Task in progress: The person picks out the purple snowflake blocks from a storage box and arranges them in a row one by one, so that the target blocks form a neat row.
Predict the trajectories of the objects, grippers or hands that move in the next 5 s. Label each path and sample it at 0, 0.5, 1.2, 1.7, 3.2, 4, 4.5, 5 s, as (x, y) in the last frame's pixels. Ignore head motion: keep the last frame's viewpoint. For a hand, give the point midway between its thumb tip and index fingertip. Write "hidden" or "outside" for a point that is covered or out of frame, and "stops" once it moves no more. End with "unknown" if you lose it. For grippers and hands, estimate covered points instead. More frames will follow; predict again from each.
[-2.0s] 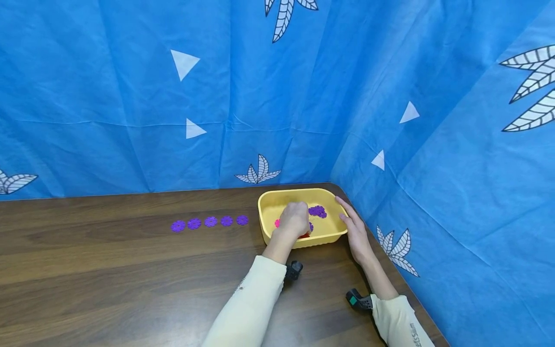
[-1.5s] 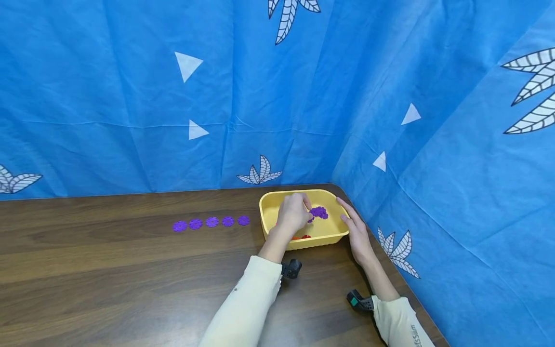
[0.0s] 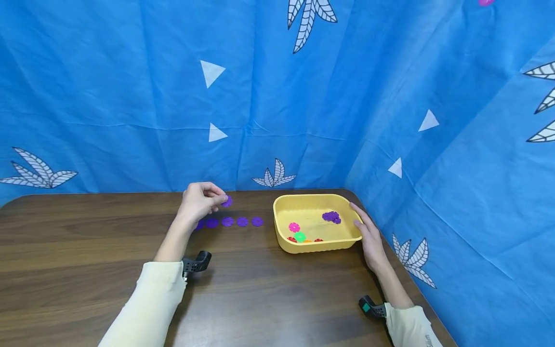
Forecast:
purple snowflake block: (227, 201) (185, 219) (182, 225) stops
left hand: (223, 198) (183, 216) (179, 220) (184, 202) (304, 207) (337, 231) (324, 226) (321, 224)

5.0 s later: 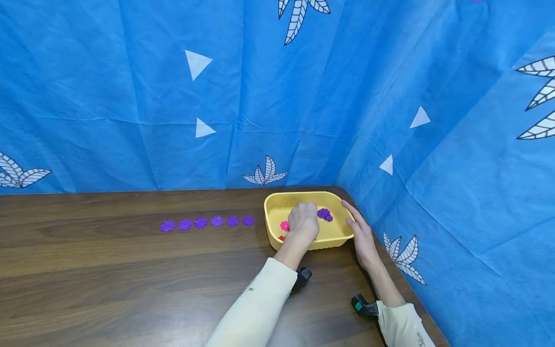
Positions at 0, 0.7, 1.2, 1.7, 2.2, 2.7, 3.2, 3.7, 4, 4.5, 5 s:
purple snowflake block: hidden (304, 207) (266, 201) (227, 204) (187, 208) (152, 221) (150, 226) stops
left hand: (312, 222) (305, 208) (267, 199) (228, 202) (186, 205) (149, 219) (146, 225) (143, 212) (148, 196) (196, 185) (262, 194)

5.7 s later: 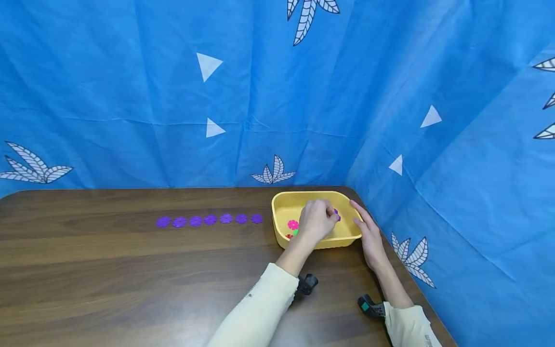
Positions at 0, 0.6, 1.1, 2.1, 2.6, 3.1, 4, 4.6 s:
purple snowflake block: hidden hidden hidden hidden hidden hidden (255, 198) (205, 203)
left hand: (336, 219) (336, 227) (325, 224) (322, 227) (321, 224) (323, 215) (255, 195) (202, 200)

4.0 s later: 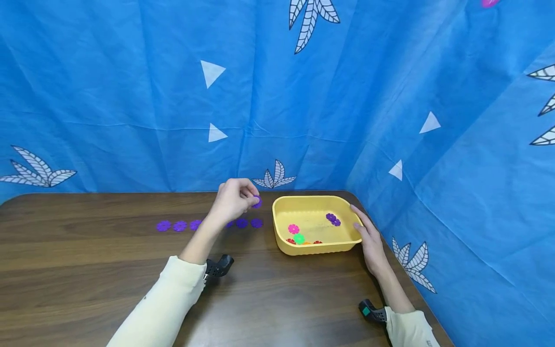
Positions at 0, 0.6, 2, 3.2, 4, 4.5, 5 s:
purple snowflake block: (257, 202) (207, 207) (148, 227) stops
left hand: (256, 199) (203, 204) (145, 225) (144, 203) (211, 191) (267, 195) (318, 208)

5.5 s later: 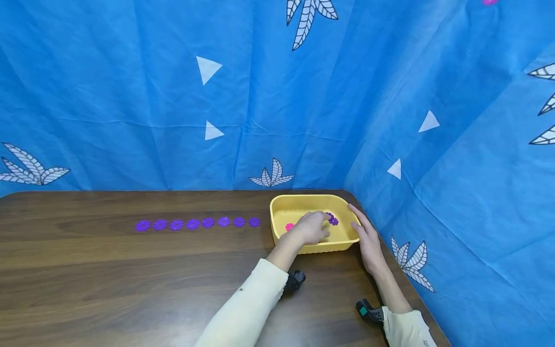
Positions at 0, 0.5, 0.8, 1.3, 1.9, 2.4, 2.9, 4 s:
left hand: (331, 226) (327, 234) (333, 229) (323, 229) (318, 231) (319, 230) (319, 228) (325, 221)

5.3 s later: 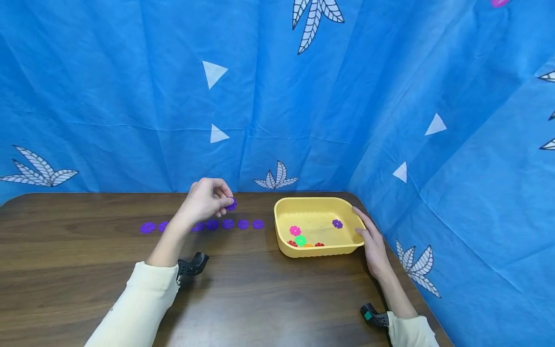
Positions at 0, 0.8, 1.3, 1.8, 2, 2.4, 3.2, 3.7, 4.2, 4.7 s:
purple snowflake block: (231, 204) (161, 210) (127, 228) stops
left hand: (229, 202) (157, 209) (122, 227) (121, 227) (121, 227) (123, 223) (172, 200) (222, 196) (271, 197) (299, 204)

